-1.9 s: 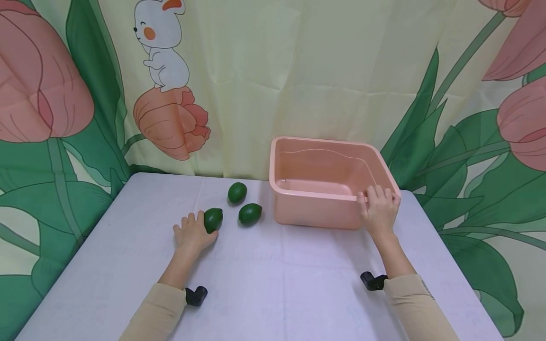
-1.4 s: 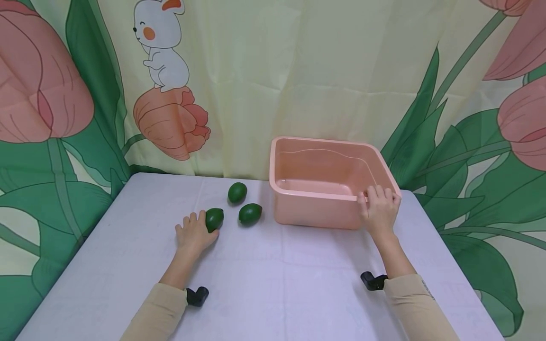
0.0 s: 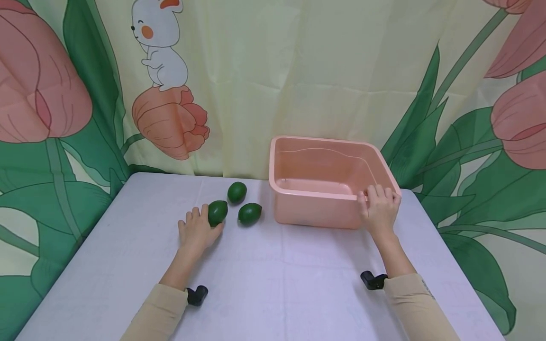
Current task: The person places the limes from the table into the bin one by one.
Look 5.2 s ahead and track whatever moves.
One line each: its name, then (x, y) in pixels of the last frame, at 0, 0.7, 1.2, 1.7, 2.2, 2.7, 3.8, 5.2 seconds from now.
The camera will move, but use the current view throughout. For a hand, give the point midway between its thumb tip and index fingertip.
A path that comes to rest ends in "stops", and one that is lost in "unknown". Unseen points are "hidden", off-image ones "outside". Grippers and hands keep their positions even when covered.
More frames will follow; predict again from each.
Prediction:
green lime: (218, 212) (221, 208) (223, 203) (226, 199) (230, 193) (236, 186) (250, 173) (276, 168)
left hand: (216, 217) (221, 213) (223, 209) (226, 204) (229, 199) (236, 189) (251, 178) (275, 172)

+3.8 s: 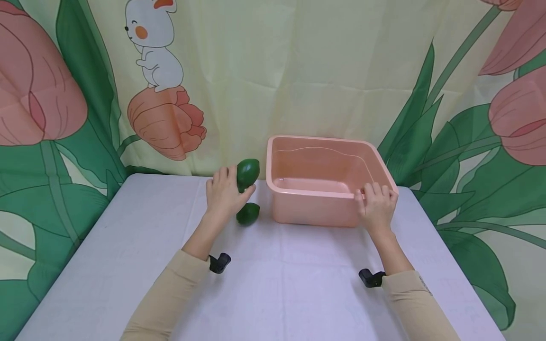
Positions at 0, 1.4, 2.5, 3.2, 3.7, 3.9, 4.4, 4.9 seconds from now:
green lime: (247, 173) (273, 167) (291, 167) (300, 168) (303, 167) (305, 167) (310, 167) (313, 167)
left hand: (248, 178) (272, 171) (291, 170) (299, 170) (303, 169) (305, 169) (310, 169) (313, 168)

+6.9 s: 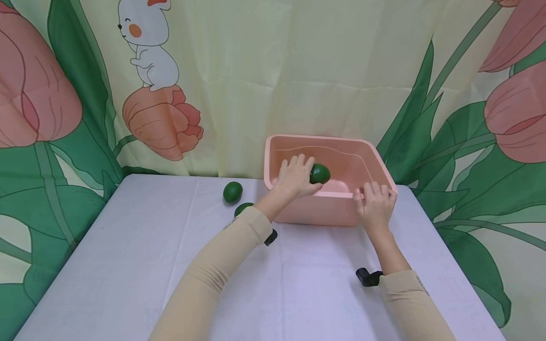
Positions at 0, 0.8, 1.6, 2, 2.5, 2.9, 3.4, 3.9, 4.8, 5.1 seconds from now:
green lime: (319, 174) hidden hidden hidden (281, 186) stops
left hand: (321, 172) (320, 169) (307, 169) (297, 170) (288, 173) (279, 176) (270, 180) (260, 186) (249, 202) (248, 204)

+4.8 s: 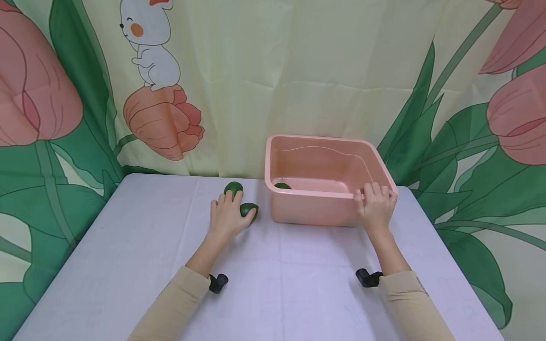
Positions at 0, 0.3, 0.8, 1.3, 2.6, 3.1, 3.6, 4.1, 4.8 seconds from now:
left hand: (250, 202) (249, 204) (247, 209) (245, 213) (244, 215) (244, 215) stops

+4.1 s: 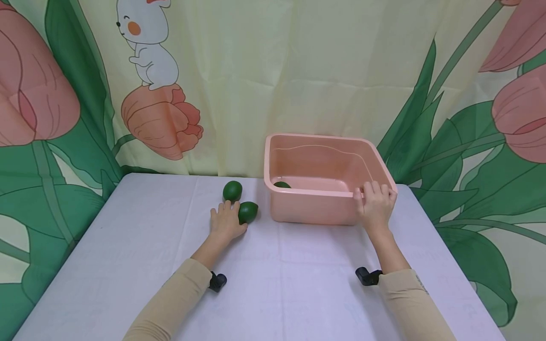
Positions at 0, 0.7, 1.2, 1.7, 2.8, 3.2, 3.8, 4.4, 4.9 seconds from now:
green lime: (247, 212) (247, 209) (245, 204) (243, 199) (238, 188) (238, 182) (241, 174) (246, 169) (252, 164)
left hand: (244, 214) (245, 211) (243, 209) (241, 203) (237, 194) (237, 189) (240, 181) (243, 176) (249, 171)

